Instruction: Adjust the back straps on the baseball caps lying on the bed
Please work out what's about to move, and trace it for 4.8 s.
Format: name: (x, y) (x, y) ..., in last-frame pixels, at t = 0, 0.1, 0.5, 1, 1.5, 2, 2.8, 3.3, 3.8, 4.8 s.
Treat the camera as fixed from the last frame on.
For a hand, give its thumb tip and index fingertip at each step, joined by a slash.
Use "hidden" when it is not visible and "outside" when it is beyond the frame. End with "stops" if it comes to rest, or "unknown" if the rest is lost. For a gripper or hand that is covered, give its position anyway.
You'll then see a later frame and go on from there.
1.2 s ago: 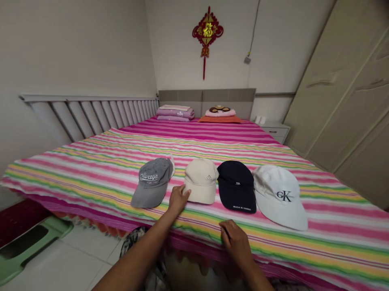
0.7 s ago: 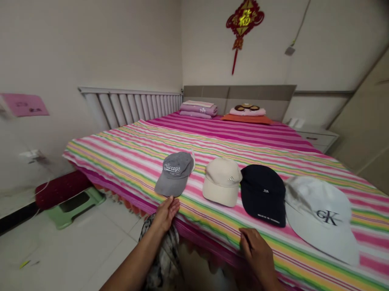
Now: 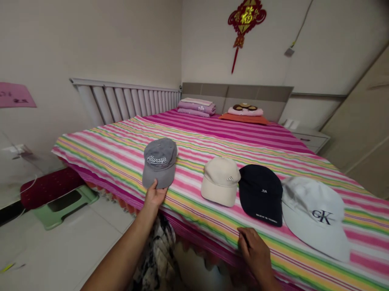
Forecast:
gray baseball cap with 'Always' lettering: (160, 162) (159, 166) (158, 165) (203, 200) (222, 248) (227, 259) outside outside stops
left hand: (158, 179)/(157, 174) (158, 180)/(158, 175) (156, 180)/(153, 179) (197, 230)/(198, 213) (187, 219)/(198, 225) (198, 206)/(204, 206) (217, 242)/(216, 235) (226, 244)/(225, 235) stops
right hand: (241, 234)/(237, 231) (242, 234)/(237, 230) (243, 234)/(237, 230) (241, 223)/(225, 218) (253, 235)/(237, 233) (273, 252)/(258, 250) (264, 246)/(252, 238) (248, 244)/(247, 257) (237, 242)/(237, 251) (231, 243)/(236, 253)

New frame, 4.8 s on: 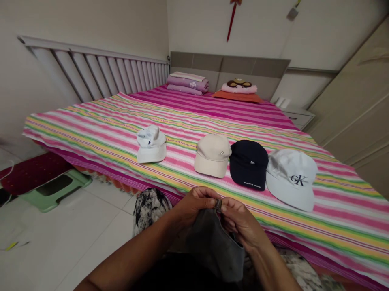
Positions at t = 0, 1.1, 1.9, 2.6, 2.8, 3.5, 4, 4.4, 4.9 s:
left hand: (217, 203)/(217, 197) (218, 198)/(215, 202) (217, 199)/(214, 205) (222, 211)/(219, 210) (222, 212)/(221, 210) (226, 212)/(223, 210) (224, 215)/(223, 213) (220, 207)/(222, 209) (221, 208)/(221, 209)
right hand: (221, 203)/(224, 211) (222, 211)/(220, 203) (227, 215)/(225, 212) (228, 203)/(230, 207) (229, 201)/(232, 206) (235, 198)/(235, 203) (228, 202)/(230, 203) (228, 204)/(231, 203) (224, 210)/(226, 209)

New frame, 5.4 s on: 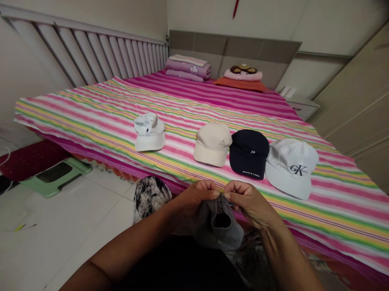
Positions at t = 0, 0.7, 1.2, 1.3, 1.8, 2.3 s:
gray baseball cap with 'Always' lettering: (218, 226) (216, 223) (212, 221) (212, 221) (211, 218) (209, 215)
left hand: (220, 195)/(219, 196) (221, 196)/(218, 196) (219, 189)/(215, 189) stops
right hand: (222, 194)/(226, 196) (223, 197)/(228, 193) (220, 194)/(219, 187) (219, 194)/(219, 187) (224, 205)/(220, 204) (218, 196)/(212, 194)

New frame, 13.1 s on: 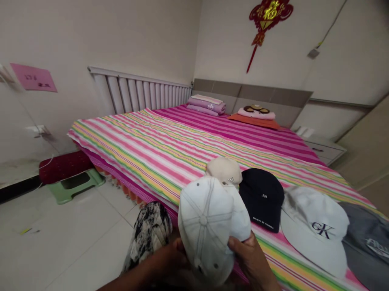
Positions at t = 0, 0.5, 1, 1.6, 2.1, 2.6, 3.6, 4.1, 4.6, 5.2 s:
pale blue-white baseball cap with brass buckle: (211, 226) (212, 252) (217, 269) (219, 273) (210, 274) (209, 277) (210, 287) (209, 285) (204, 281) (202, 283)
right hand: (227, 236)/(219, 220) (256, 279)/(232, 240) unknown

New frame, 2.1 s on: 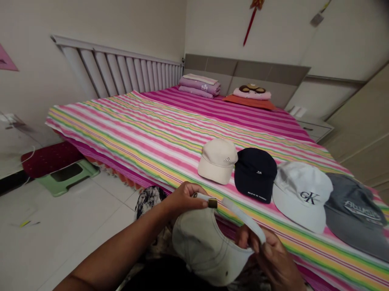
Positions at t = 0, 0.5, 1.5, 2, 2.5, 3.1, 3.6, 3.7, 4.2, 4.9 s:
pale blue-white baseball cap with brass buckle: (210, 243) (209, 246) (210, 254) (210, 252) (205, 250) stops
left hand: (210, 205)/(207, 200) (215, 207)/(212, 208) (221, 220)/(223, 213) (215, 215)/(215, 204) (209, 209)/(214, 203) (210, 214)/(214, 205) (212, 220)/(215, 208) (212, 219)/(215, 207) (211, 218)/(213, 195) (211, 219)/(212, 208)
right hand: (263, 244)/(254, 248) (259, 235)/(251, 239) (223, 220)/(224, 230) (236, 212)/(235, 223) (224, 221)/(230, 233) (221, 218)/(225, 234) (219, 217)/(223, 235) (218, 216)/(222, 235) (219, 222)/(223, 222) (217, 220)/(219, 231)

